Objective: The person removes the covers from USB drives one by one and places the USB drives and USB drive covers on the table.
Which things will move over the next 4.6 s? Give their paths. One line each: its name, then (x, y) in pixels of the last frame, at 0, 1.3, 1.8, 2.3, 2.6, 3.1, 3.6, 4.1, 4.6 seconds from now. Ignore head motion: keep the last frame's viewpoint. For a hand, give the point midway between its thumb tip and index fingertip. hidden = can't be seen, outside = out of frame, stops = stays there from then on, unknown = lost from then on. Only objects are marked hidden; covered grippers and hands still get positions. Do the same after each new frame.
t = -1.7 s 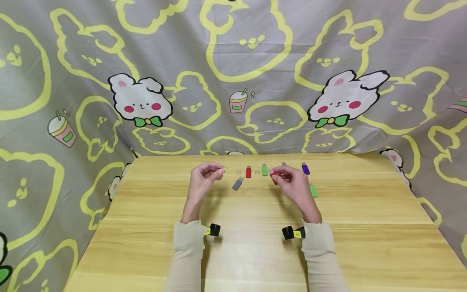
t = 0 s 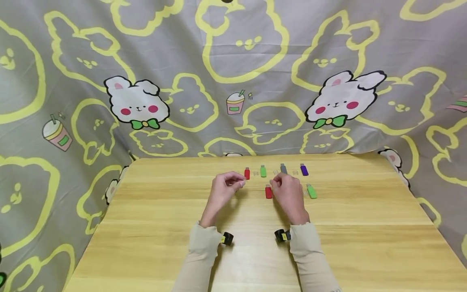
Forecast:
clear plastic USB cover: (244, 182) (260, 191) (260, 192) (260, 192) (260, 192) (260, 192) (260, 192) hidden hidden
left hand: (245, 181) (260, 190) (236, 172) (219, 167) (207, 165) (201, 168) (205, 169) (218, 172) (234, 179)
right hand: (273, 183) (284, 178) (283, 178) (270, 181) (246, 183) (231, 186) (235, 192) (235, 189) (242, 185)

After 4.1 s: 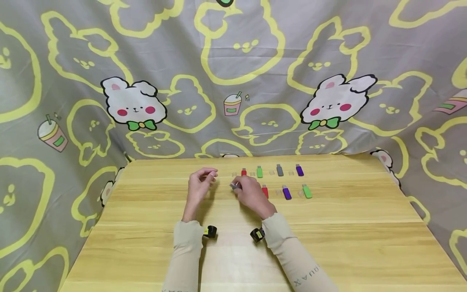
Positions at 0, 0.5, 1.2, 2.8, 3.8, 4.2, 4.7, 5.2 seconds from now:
gray USB drive: (236, 186) (240, 184) (242, 185) (247, 185) (249, 191) stops
clear plastic USB cover: (232, 183) (236, 181) (238, 182) (231, 176) (222, 181) (224, 184) (225, 185) (233, 190)
left hand: (216, 172) (231, 179) (237, 182) (229, 178) (221, 180) (223, 182) (224, 184) (232, 188)
right hand: (233, 189) (239, 185) (241, 185) (247, 187) (247, 187) (246, 190) (247, 190) (257, 179)

